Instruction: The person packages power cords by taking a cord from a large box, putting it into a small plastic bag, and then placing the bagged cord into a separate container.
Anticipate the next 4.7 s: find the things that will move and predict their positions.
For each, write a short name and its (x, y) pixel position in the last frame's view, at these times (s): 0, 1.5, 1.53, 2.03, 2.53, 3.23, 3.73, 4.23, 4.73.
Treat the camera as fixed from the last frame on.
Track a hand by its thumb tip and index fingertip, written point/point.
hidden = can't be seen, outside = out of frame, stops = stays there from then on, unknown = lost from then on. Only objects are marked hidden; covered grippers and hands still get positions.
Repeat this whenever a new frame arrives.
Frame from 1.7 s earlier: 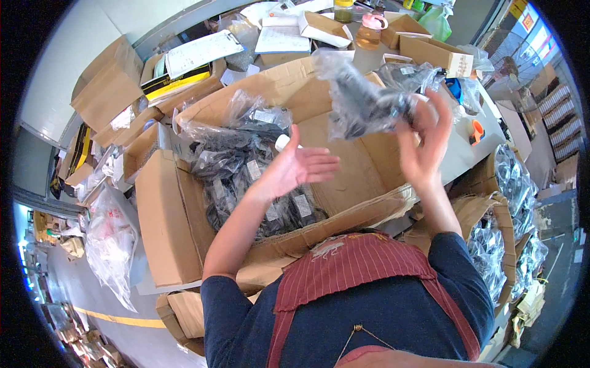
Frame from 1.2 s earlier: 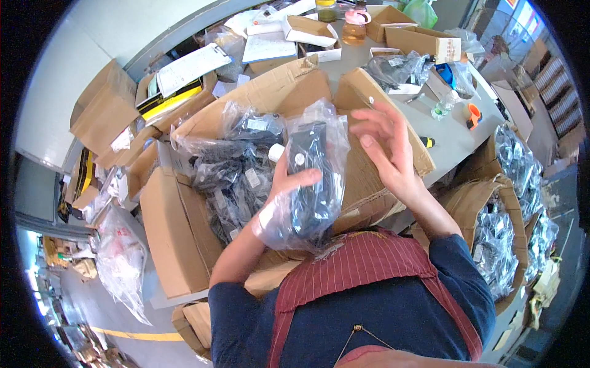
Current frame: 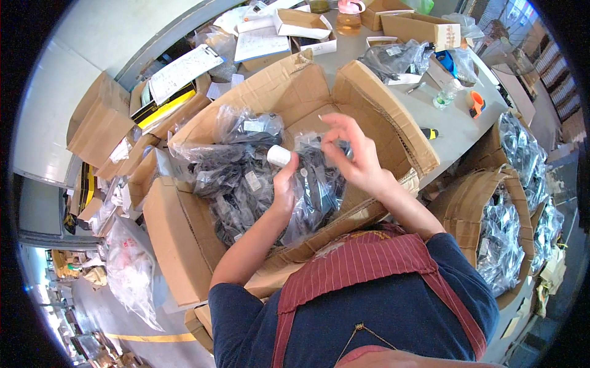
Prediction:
bagged black power adapter with cord: (313, 189) (313, 202) (313, 202) (310, 179) (315, 194) (315, 194) (317, 194) (325, 196) (310, 190)
left hand: (290, 153)/(306, 151) (321, 163)/(316, 168) (322, 165)/(316, 170) (287, 154)/(297, 149) (307, 162)/(319, 164) (308, 161)/(319, 168) (310, 162)/(320, 166) (316, 166)/(329, 169) (298, 159)/(312, 154)
right hand: (328, 147)/(327, 118) (329, 177)/(333, 132) (329, 178)/(334, 133) (351, 149)/(350, 137) (328, 147)/(330, 143) (328, 153)/(330, 146) (327, 154)/(330, 147) (329, 154)/(329, 141) (342, 193)/(332, 176)

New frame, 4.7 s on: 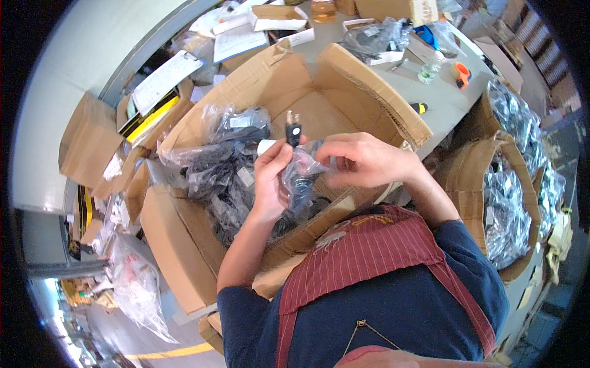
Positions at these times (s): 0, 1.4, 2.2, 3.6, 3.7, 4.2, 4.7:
curled white sticker sheet: (266, 147) (285, 150) (313, 119) (305, 116) (307, 118) (302, 120) (305, 108)
bagged black power adapter with cord: hidden (302, 196) (302, 196) (300, 184) (298, 179) (297, 177) (305, 190)
left hand: (287, 145)/(301, 138) (260, 147)/(261, 146) (277, 166)/(274, 159) (287, 144)/(284, 144) (278, 139)/(273, 137) (271, 136)/(275, 136) (289, 162)/(278, 160)
right hand: (335, 173)/(323, 157) (490, 123)/(491, 113) (307, 153)/(300, 151) (300, 102)/(293, 102) (300, 103)/(294, 104) (299, 103)/(293, 103) (302, 92)/(298, 89)

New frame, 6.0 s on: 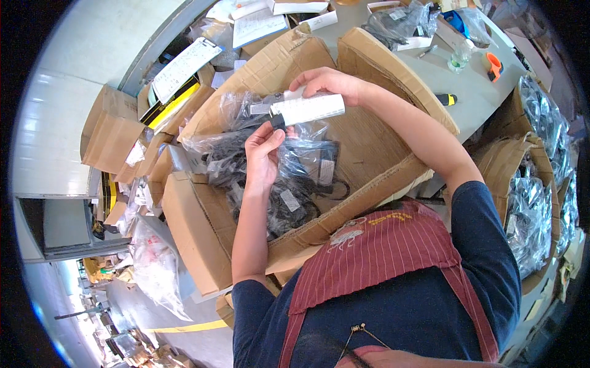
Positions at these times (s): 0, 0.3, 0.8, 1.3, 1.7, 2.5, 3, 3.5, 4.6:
curled white sticker sheet: (309, 109) (297, 100) (289, 104) (286, 105) (284, 106) (293, 108) (292, 109) (326, 104) (326, 104)
bagged black power adapter with cord: (313, 166) (304, 156) (300, 156) (300, 157) (302, 157) (316, 161) (317, 162) (318, 160) (359, 113)
left hand: (283, 133)/(284, 119) (274, 127)/(276, 120) (270, 124)/(272, 120) (269, 123)/(273, 122) (272, 125)/(275, 120) (293, 128)/(295, 123) (294, 128)/(296, 121) (292, 127)/(289, 118) (274, 129)/(279, 125)
right hand: (305, 93)/(293, 91) (303, 91)/(302, 91) (303, 97)/(301, 95) (305, 104)/(303, 97) (307, 105)/(305, 100) (296, 116)/(294, 110) (296, 120)/(297, 113) (302, 102)/(307, 98) (410, 40)/(408, 47)

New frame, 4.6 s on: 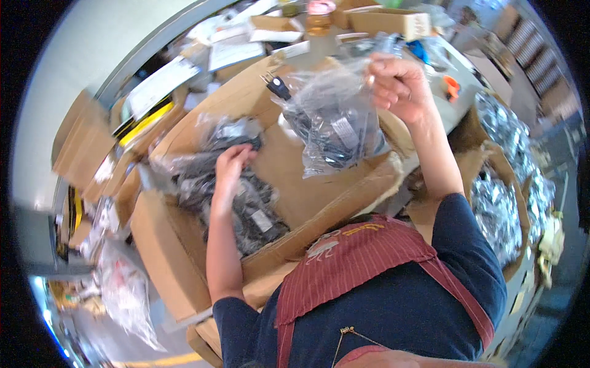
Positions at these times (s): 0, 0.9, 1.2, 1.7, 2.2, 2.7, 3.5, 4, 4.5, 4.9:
bagged black power adapter with cord: hidden hidden hidden (250, 190) (257, 187) (261, 180) (269, 173) (285, 172) (282, 179) (277, 189)
left hand: (246, 150)/(250, 147) (243, 182)/(236, 164) (288, 185)/(291, 171) (255, 174)/(231, 175) (254, 174)/(236, 162) (234, 162)/(236, 151) (260, 162)/(267, 158) (236, 153)/(240, 136) (237, 141)/(240, 131) (232, 146)/(247, 138)
right hand: (380, 64)/(377, 70) (536, 159)/(532, 156) (404, 94)/(395, 97) (270, 110)/(267, 112) (284, 106)/(281, 99) (281, 103)/(276, 93) (273, 153)/(279, 133) (268, 147)/(290, 155) (267, 161)/(286, 162) (273, 121)/(285, 139)

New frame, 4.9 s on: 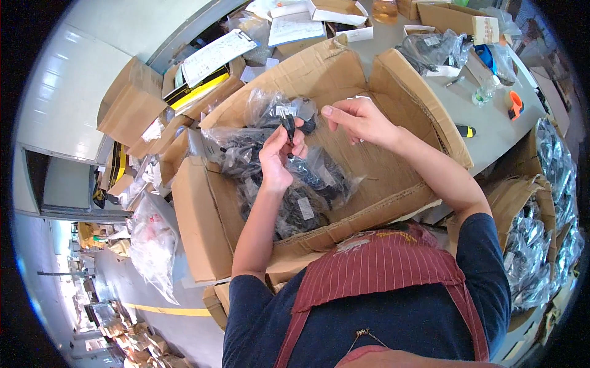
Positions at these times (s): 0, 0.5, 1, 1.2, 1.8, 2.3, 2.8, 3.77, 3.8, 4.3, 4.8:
bagged black power adapter with cord: (323, 177) (319, 177) (286, 129) (288, 108) (308, 116) stops
bagged black power adapter with cord: (302, 210) (302, 210) (302, 210) (302, 210) (303, 210) (314, 150) (306, 147) (324, 146) (324, 145) (334, 158) (346, 162)
left hand: (282, 130)/(299, 122) (303, 137)/(285, 140) (239, 53)/(232, 58) (242, 75)/(238, 69) (287, 223)/(310, 199) (300, 169)/(292, 137) (276, 135)/(301, 123) (311, 137)/(340, 142) (311, 138)/(340, 143) (323, 152)/(322, 145) (326, 149)/(323, 138)
right hand: (327, 111)/(337, 131) (346, 80)/(349, 100) (356, 68)/(355, 85) (367, 61)/(362, 75) (344, 82)/(345, 94) (361, 61)/(354, 76) (347, 107)/(337, 85) (346, 103)/(328, 107) (346, 103)/(329, 107) (327, 131)/(343, 120) (316, 137)/(337, 133)

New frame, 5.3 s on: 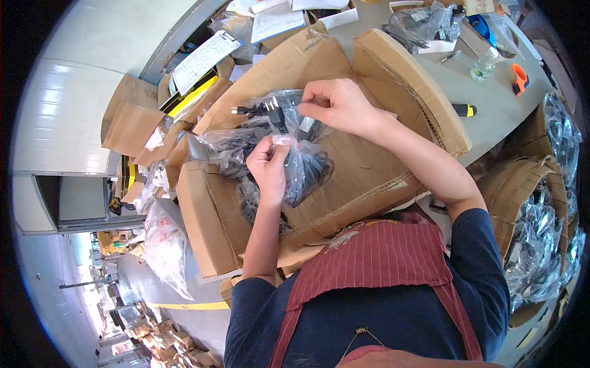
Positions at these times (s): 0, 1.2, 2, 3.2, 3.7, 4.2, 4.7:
bagged black power adapter with cord: (302, 168) (306, 177) (302, 170) (284, 122) stops
left hand: (286, 142)/(289, 139) (314, 154)/(311, 145) (289, 141)/(293, 137) (241, 138)/(240, 138) (271, 182)/(245, 187) (260, 178)/(243, 183) (250, 161)/(219, 166)
right hand: (301, 110)/(310, 106) (302, 130)/(301, 115) (309, 114)/(311, 108) (318, 79)/(317, 78) (311, 90)/(309, 83) (310, 92)/(308, 83) (307, 84)/(306, 67)

